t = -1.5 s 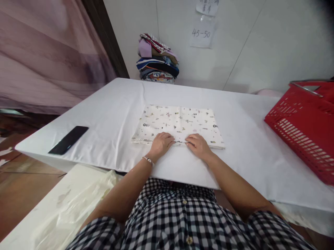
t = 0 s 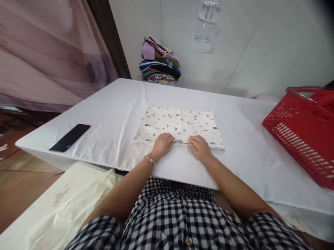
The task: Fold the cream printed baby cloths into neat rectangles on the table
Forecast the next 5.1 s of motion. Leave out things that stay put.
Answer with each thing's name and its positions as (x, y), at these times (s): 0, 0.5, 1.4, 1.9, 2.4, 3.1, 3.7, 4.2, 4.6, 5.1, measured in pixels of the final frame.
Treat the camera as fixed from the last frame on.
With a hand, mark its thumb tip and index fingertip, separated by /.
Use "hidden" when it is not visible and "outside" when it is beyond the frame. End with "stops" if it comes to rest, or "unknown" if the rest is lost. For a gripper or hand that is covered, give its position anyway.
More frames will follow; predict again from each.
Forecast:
right hand: (190, 143)/(188, 144) (189, 144)/(187, 143) (189, 143)/(186, 143) (189, 144)/(187, 143) (189, 143)/(187, 143) (189, 144)/(187, 144) (219, 148)/(217, 148) (213, 146)/(212, 146) (211, 147)/(209, 146) (212, 148)/(210, 148)

